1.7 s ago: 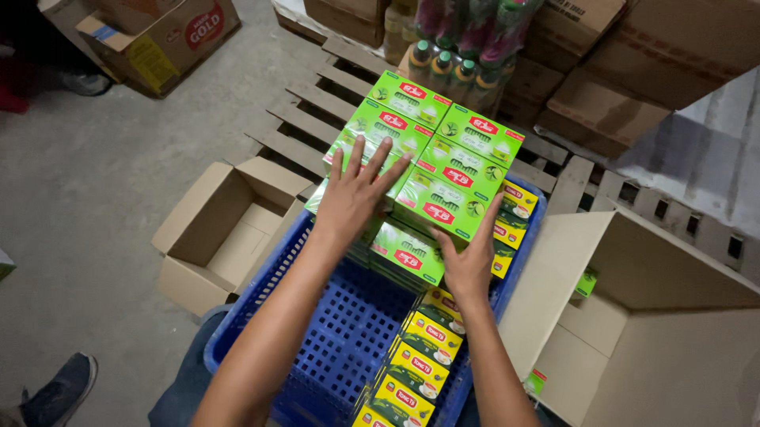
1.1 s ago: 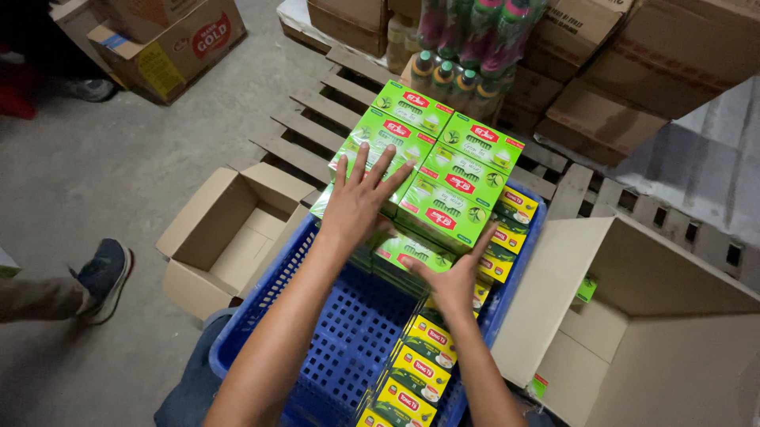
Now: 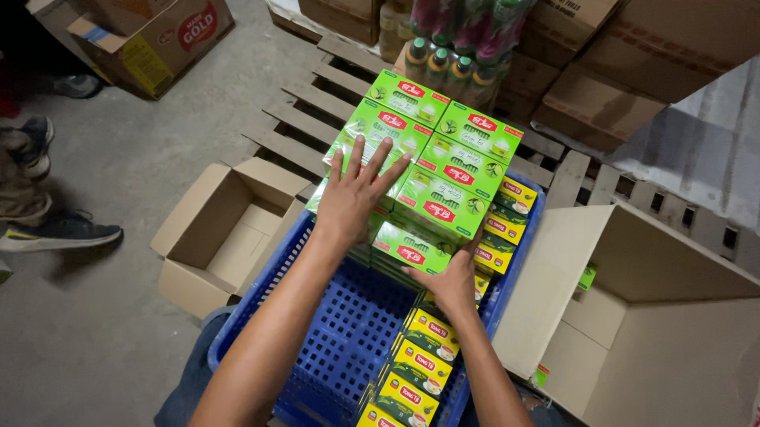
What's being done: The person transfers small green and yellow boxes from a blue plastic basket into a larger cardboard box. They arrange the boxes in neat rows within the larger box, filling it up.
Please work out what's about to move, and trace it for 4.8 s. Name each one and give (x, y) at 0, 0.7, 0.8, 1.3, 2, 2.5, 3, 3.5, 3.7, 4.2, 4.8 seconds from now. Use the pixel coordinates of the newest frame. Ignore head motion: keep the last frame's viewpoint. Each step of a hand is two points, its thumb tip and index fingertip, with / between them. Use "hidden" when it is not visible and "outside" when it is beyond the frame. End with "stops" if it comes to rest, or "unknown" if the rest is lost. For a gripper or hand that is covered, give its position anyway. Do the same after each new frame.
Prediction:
small green tea box: (587, 278) (587, 278) (587, 278) (587, 278) (587, 278) (574, 271) (613, 299) (646, 324) (505, 358) (427, 316) (349, 205)
left hand: (354, 233)/(407, 157) (372, 250)/(414, 153) (390, 243)/(412, 159) (453, 329)/(492, 313) (490, 345)/(514, 322) (498, 345)/(518, 320) (496, 361)/(523, 330) (467, 386)/(488, 340) (457, 388)/(468, 325) (412, 338)/(428, 280) (347, 221)/(382, 191)
right hand: (404, 267)/(463, 242) (413, 278)/(495, 225) (456, 289)/(493, 243) (600, 364)/(600, 346) (565, 302)/(593, 274) (560, 307)/(585, 281) (601, 320)/(623, 304) (614, 351)/(680, 323) (495, 381)/(515, 315) (456, 350)/(472, 294) (460, 327)/(465, 296)

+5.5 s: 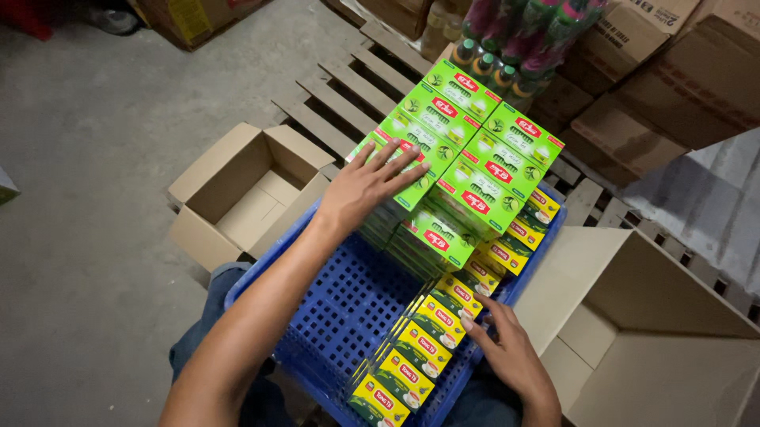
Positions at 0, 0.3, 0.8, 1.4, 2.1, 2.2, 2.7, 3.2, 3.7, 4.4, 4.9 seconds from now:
small green tea box: (525, 368) (525, 368) (525, 368) (525, 368) (525, 368) (521, 365) (543, 350) (565, 346) (673, 358) (545, 354) (480, 259)
left hand: (381, 182)/(425, 168) (377, 184)/(424, 167) (382, 184)/(419, 156) (400, 248)/(448, 187) (512, 367)/(542, 366) (519, 366)/(544, 370) (520, 365)/(546, 374) (514, 366)/(541, 370) (519, 368)/(571, 356) (497, 356)/(558, 322) (456, 271)/(514, 245)
right hand: (469, 322)/(474, 296) (468, 319)/(476, 289) (467, 321)/(474, 297) (592, 342)/(587, 323) (516, 400)/(509, 363) (513, 398)/(510, 369) (543, 380)/(539, 337) (551, 379)/(568, 353) (640, 380)/(684, 360) (512, 374)/(557, 326) (516, 350)/(555, 318)

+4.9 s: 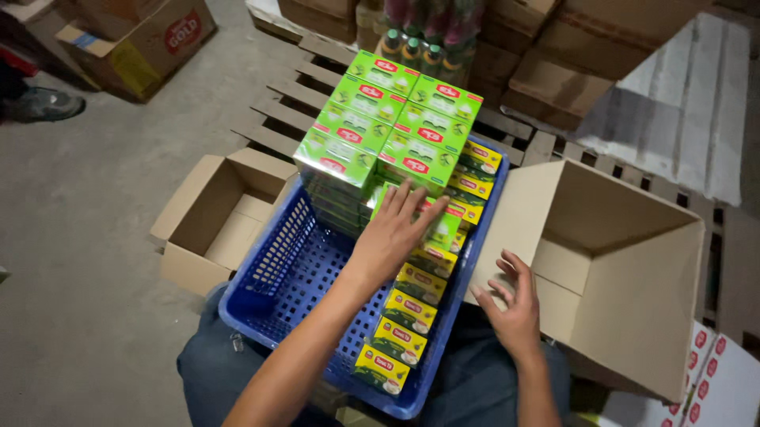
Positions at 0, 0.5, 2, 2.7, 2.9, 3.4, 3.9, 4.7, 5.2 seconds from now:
small green tea box: (418, 217) (403, 193) stops
large open carton with green print: (596, 273) (596, 273) (596, 273) (596, 273) (596, 273) (596, 273) (596, 273) (606, 272) (626, 280)
left hand: (408, 235)/(445, 198) (409, 222)/(433, 180) (409, 207)/(456, 190) (403, 205)/(444, 178) (405, 204)/(443, 177) (401, 205)/(447, 176) (532, 303)/(548, 250) (515, 297)/(523, 254) (517, 290)/(531, 253)
right hand: (475, 290)/(503, 254) (473, 284)/(485, 260) (466, 290)/(469, 268) (464, 292)/(468, 271) (464, 292)/(467, 272) (496, 282)/(496, 272) (663, 358)/(711, 358) (655, 376)/(685, 365) (641, 395)/(687, 390)

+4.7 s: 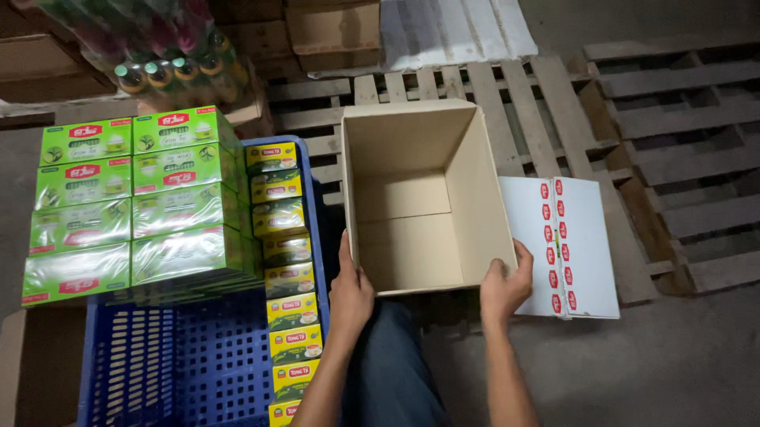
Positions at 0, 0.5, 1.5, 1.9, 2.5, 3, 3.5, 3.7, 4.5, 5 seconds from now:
large open carton with green print: (425, 199) (438, 200) outside outside outside outside outside outside outside outside
left hand: (359, 277)/(343, 234) (354, 272)/(345, 230) outside outside outside outside outside outside outside outside
right hand: (501, 264)/(515, 242) (492, 294)/(522, 265) outside unknown

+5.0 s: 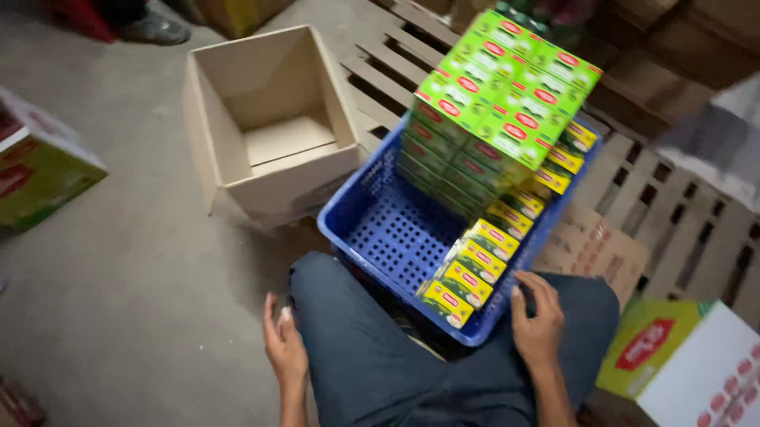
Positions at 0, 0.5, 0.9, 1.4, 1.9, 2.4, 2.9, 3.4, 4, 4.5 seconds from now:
white and green carton with red logo tape: (707, 374) (707, 374) (707, 374) (707, 374) (707, 374) (707, 374) (707, 374) (707, 374) (737, 397) (722, 403)
left hand: (285, 313)/(271, 297) (460, 295)/(459, 264) (482, 277)/(454, 236) (488, 270)/(474, 242) (497, 259)/(481, 224) (512, 263)/(520, 237) (568, 273)/(576, 246) outside outside (713, 370)/(707, 350)
right hand: (518, 289)/(515, 276) (525, 332)/(521, 316) (543, 348)/(539, 333) (538, 340)/(531, 330) (538, 337)/(532, 327) (540, 338)/(535, 328) (657, 407)/(657, 396) outside outside outside

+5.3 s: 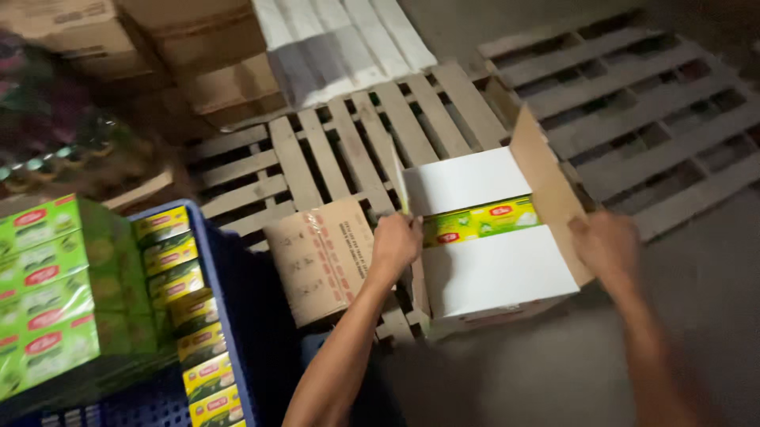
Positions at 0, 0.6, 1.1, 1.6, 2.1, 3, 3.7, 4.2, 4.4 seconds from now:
white and green carton with red logo tape: (484, 231) (375, 194) (307, 219) (313, 218) (338, 203) (326, 215) (302, 219) (317, 246) (325, 239)
left hand: (420, 217)/(411, 240) (282, 193)/(279, 223) (200, 233)/(209, 248) (192, 236)/(191, 262) (176, 260)/(180, 254) (229, 305)/(215, 290) (258, 277)/(230, 252) (288, 365)/(287, 331) (302, 361)/(296, 314)
right hand: (579, 219)/(594, 240) (479, 182)/(497, 208) (393, 193)/(403, 219) (414, 189)/(435, 201) (453, 188)/(459, 194) (412, 229)/(426, 213) (337, 246)/(346, 217) (409, 357)/(400, 342) (411, 344)/(404, 337)

